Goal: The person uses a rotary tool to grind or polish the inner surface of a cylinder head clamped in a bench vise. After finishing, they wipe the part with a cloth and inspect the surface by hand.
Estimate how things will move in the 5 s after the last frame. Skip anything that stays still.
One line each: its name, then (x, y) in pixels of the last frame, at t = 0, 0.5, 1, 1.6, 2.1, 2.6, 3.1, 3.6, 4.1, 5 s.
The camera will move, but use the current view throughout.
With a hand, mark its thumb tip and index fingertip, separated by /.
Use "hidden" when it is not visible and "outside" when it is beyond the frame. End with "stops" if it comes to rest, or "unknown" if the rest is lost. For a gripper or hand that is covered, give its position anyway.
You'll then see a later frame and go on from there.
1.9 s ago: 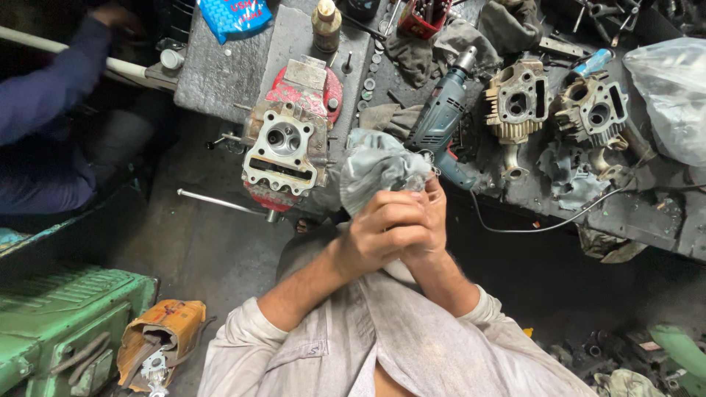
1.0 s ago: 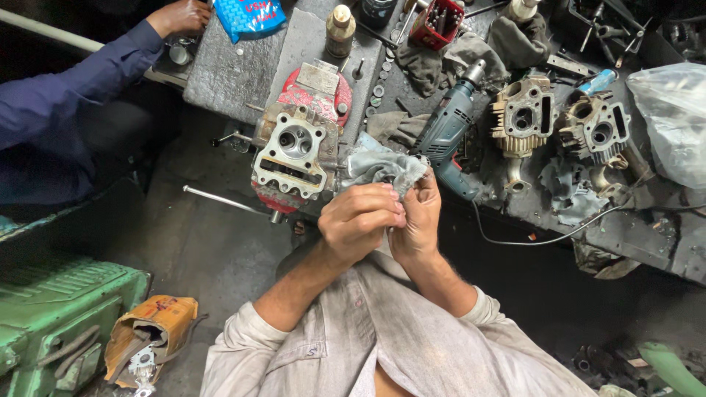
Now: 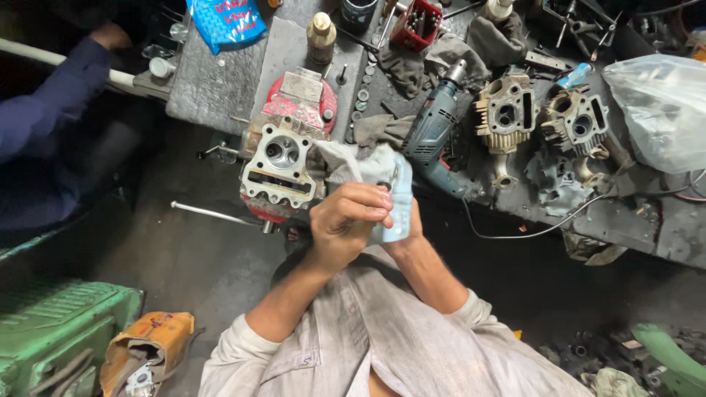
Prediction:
light blue-grey cloth rag: (375, 182) (375, 179) (373, 201) (358, 222) (385, 190) (363, 210) (387, 129) (378, 109) stops
thin steel engine valve: hidden hidden hidden hidden (314, 213) (322, 209) (329, 204) (313, 169) (300, 140) (294, 151)
left hand: (379, 207)/(376, 214) (382, 211)/(380, 211) (370, 211)/(374, 220) (343, 222)/(350, 203) (294, 216)/(291, 190) (371, 212)/(368, 197) (315, 220)/(303, 202) (304, 247)/(293, 221) (351, 249)/(354, 226) (310, 193)/(317, 171)
right hand: (391, 184)/(385, 192) (389, 202)/(380, 196) (375, 195)/(355, 176) (359, 211)/(352, 204) (399, 184)/(388, 176) (369, 201)/(381, 197) (441, 85)/(454, 59) (336, 224)/(298, 192) (307, 132)/(307, 119) (334, 146)/(299, 133)

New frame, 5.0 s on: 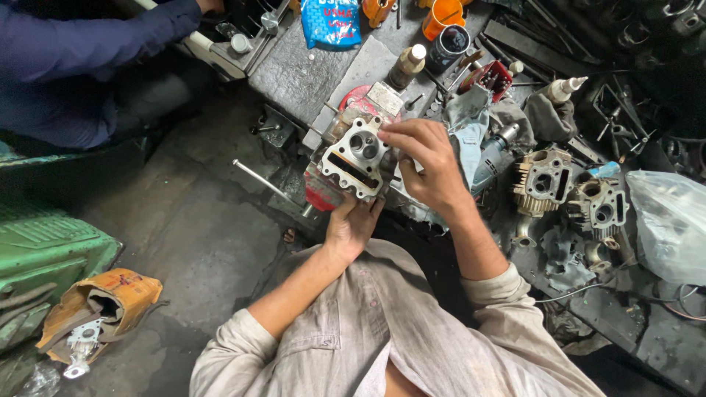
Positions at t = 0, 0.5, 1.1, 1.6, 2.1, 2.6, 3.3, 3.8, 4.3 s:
left hand: (351, 195)/(359, 178) (352, 198)/(362, 176) (358, 194)/(363, 177) (358, 194)/(361, 178) (359, 196)/(365, 179) (361, 196)/(368, 182) stops
right hand: (406, 159)/(384, 136) (392, 170)/(368, 135) (396, 167)/(366, 137) (388, 162)/(366, 146) (390, 166)/(365, 140) (387, 166)/(363, 147) (384, 161)/(367, 148) stops

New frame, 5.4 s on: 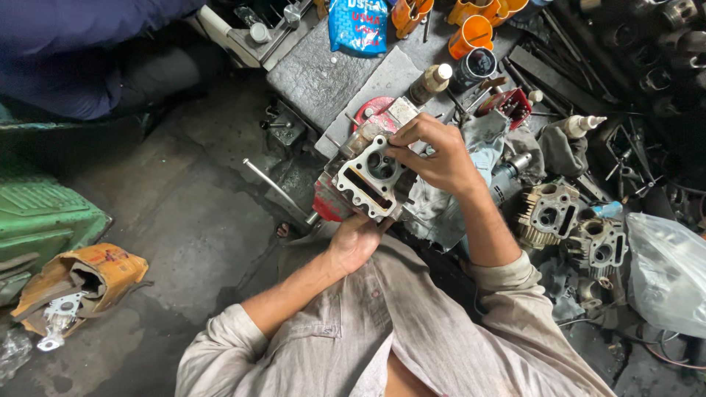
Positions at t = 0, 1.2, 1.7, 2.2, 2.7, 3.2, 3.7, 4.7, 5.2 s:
right hand: (390, 153)/(401, 142) (417, 182)/(391, 165) (419, 178)/(390, 147) (423, 174)/(400, 133) (407, 168)/(388, 131) (428, 163)/(397, 130) (406, 175)/(382, 147) (392, 185)/(378, 172) (379, 184)/(378, 163)

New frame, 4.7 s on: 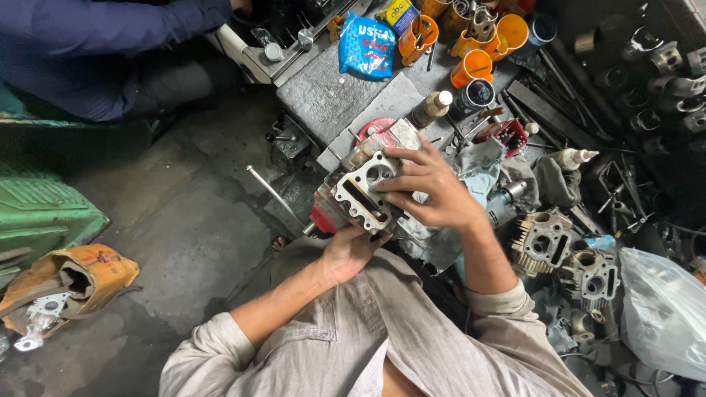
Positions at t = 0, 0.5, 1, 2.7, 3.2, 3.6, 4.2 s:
steel vise handle bar: (277, 196) (277, 196) (277, 196) (321, 233) (333, 249) (273, 183) hidden
left hand: (365, 221)/(374, 207) (366, 217)/(376, 203) (364, 221)/(370, 205) (343, 225)/(348, 231) (336, 274)/(357, 258) (283, 179)/(276, 156) (361, 277)/(315, 165)
right hand: (391, 199)/(378, 186) (379, 197)/(379, 176) (410, 152)/(419, 131) (361, 214)/(425, 150) (359, 208)/(408, 150) (358, 207)/(408, 152) (345, 238)/(442, 179)

